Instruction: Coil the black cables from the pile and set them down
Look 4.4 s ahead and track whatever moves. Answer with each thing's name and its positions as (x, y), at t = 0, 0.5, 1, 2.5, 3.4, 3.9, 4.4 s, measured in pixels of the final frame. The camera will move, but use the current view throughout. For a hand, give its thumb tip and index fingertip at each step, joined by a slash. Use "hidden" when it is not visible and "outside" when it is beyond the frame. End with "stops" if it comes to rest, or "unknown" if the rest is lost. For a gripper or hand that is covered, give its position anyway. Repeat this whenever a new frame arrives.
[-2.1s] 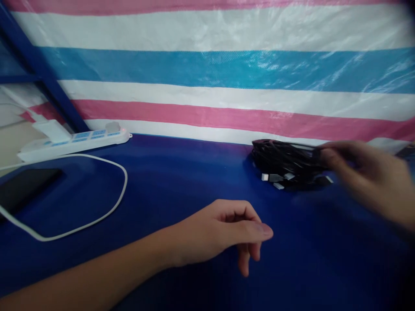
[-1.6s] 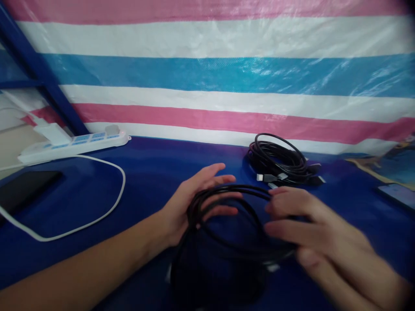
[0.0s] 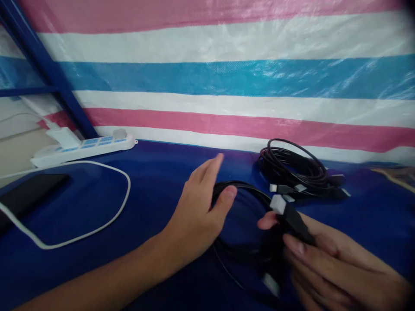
black HDMI cable: (250, 233) (251, 240) (283, 246) (285, 269) (269, 244) (269, 251) (259, 212)
left hand: (236, 190)/(227, 159) (226, 171)/(227, 179) (279, 285)/(277, 296) (300, 253)/(285, 231) (246, 199)/(249, 202) (253, 214)/(235, 202) (232, 199)/(236, 206)
right hand: (275, 236)/(246, 222) (295, 288)/(256, 265) (300, 202)/(273, 218) (287, 203)/(265, 196) (289, 207)/(263, 195) (287, 239)/(248, 210) (268, 238)/(255, 218)

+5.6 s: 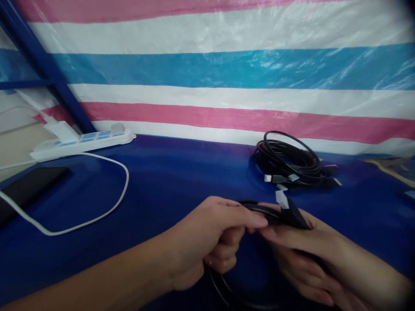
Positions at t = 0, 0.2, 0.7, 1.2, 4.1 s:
black HDMI cable: (263, 242) (263, 220) (258, 215) (253, 236) (314, 183)
left hand: (266, 217)/(240, 229) (231, 178)/(209, 201) (253, 195)/(224, 220) (253, 195)/(248, 181) (227, 179)/(218, 172)
right hand: (257, 228)/(277, 240) (272, 204)/(264, 203) (253, 210)/(267, 172) (251, 215)/(258, 240) unknown

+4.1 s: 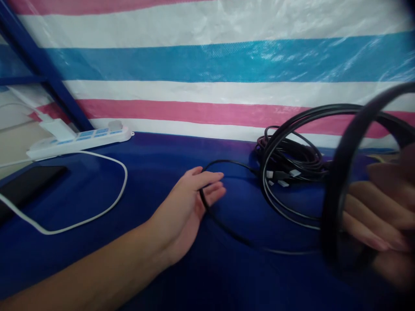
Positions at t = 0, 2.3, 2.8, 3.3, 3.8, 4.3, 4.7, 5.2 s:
black HDMI cable: (318, 177) (256, 228) (297, 256) (291, 241) (288, 232) (317, 289) (294, 240) (292, 231)
left hand: (226, 174)/(217, 168) (242, 181)/(205, 206) unknown

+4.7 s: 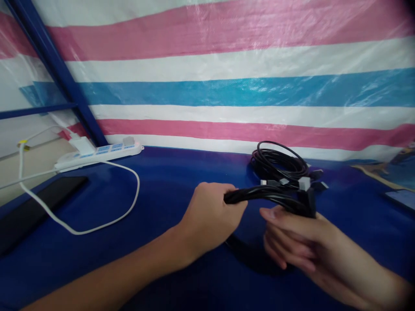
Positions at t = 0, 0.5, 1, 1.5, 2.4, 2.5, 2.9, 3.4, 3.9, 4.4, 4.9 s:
black HDMI cable: (267, 220) (266, 215) (284, 246) (268, 220) (253, 196) (258, 203) (263, 191) (260, 195) (265, 215) (264, 224) (246, 214)
left hand: (239, 195)/(223, 208) (233, 184)/(218, 197) unknown
right hand: (261, 210)/(315, 254) (265, 201)/(274, 224) (279, 251)/(292, 259) (270, 198)/(298, 238) (282, 184)/(293, 231) (260, 207)/(277, 255) (278, 177)/(301, 208) (264, 189)/(297, 227) (277, 216)/(323, 255) (252, 223)/(280, 245) (249, 234)/(244, 225)

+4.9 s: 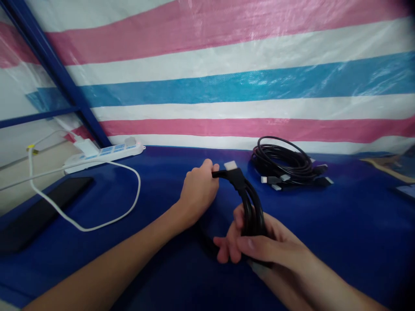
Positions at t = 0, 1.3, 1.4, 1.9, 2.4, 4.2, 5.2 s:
black HDMI cable: (240, 212) (291, 261) (257, 221) (243, 201) (235, 126) (170, 158) (171, 159)
left hand: (215, 168)/(212, 178) (303, 270)/(264, 238) (253, 211)/(235, 207) (215, 248)/(231, 217) (230, 117)/(218, 124) (187, 136)/(189, 139) (214, 148)/(220, 149)
right hand: (237, 233)/(236, 223) (273, 217)/(261, 223) (252, 203)/(244, 206) (244, 186)/(244, 195) unknown

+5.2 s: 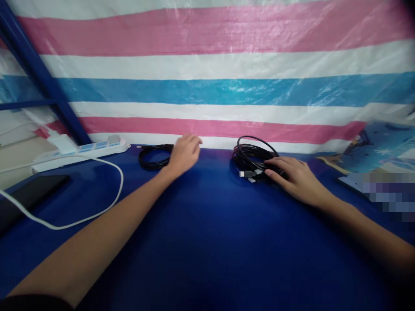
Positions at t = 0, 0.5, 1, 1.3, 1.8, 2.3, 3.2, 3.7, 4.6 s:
black HDMI cable: (257, 155) (257, 149) (250, 150) (247, 143) (223, 151) (225, 158) (217, 158) (222, 157) (213, 168)
left hand: (198, 144)/(204, 145) (243, 165)/(244, 161) (225, 159)/(222, 153) (228, 173)/(227, 172) (205, 165)/(217, 154) (208, 170)/(210, 170) (205, 186)/(211, 186) (217, 176)/(213, 185) (198, 154)/(192, 168)
right hand: (268, 172)/(262, 165) (257, 184)/(246, 175) (255, 188)/(251, 178) (241, 161)/(227, 173) (208, 161)/(212, 182) (228, 163)/(216, 168) (203, 187)/(200, 191) (213, 173)/(217, 189) (207, 180)/(206, 200)

